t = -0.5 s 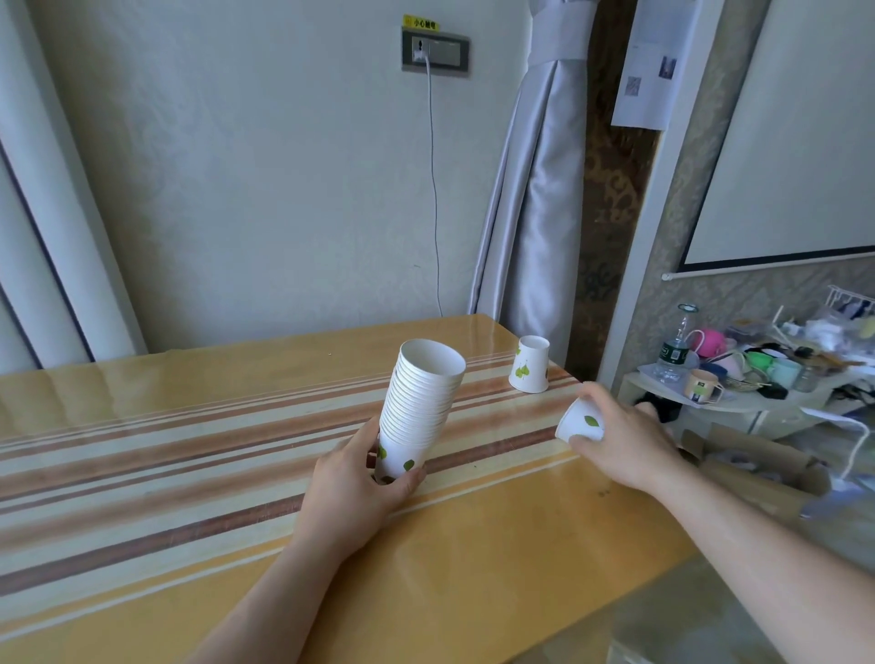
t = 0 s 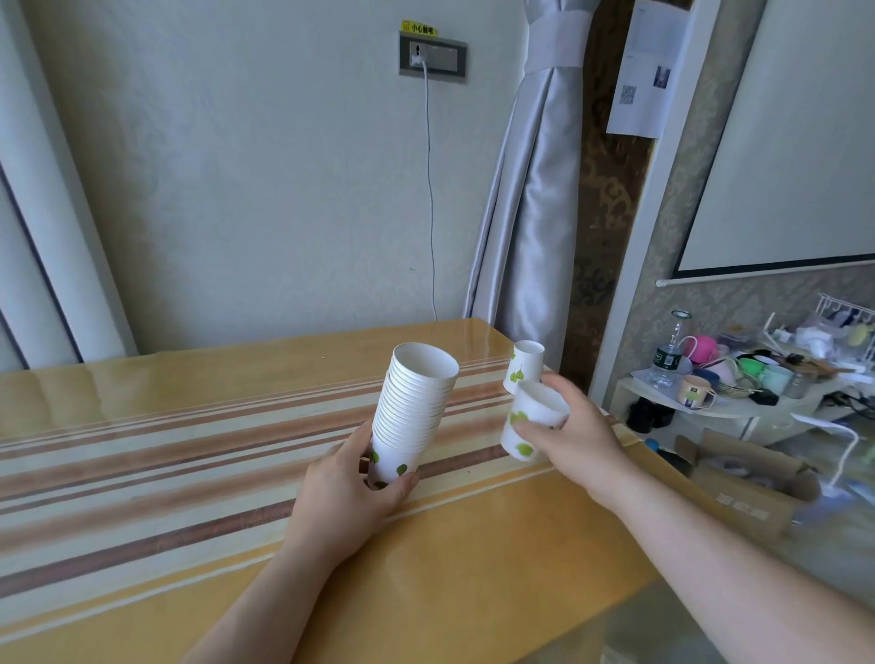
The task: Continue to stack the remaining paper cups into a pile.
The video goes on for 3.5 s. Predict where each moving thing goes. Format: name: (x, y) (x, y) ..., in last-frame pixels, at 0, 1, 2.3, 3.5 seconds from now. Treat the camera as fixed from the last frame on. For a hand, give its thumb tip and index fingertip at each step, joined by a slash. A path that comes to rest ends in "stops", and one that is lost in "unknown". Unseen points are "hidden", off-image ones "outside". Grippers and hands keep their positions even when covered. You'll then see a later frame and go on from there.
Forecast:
stack of white paper cups: (410, 411) (419, 407) (417, 407) (284, 370)
white paper cup with green leaves: (525, 366) (525, 366) (494, 299) hidden
left hand: (412, 477)/(390, 456) (415, 477)/(396, 434) (417, 475)/(397, 445) (296, 450)/(285, 421)
right hand: (515, 423)/(533, 375) (497, 343)/(501, 318) (494, 299)/(514, 278) (261, 435)/(286, 399)

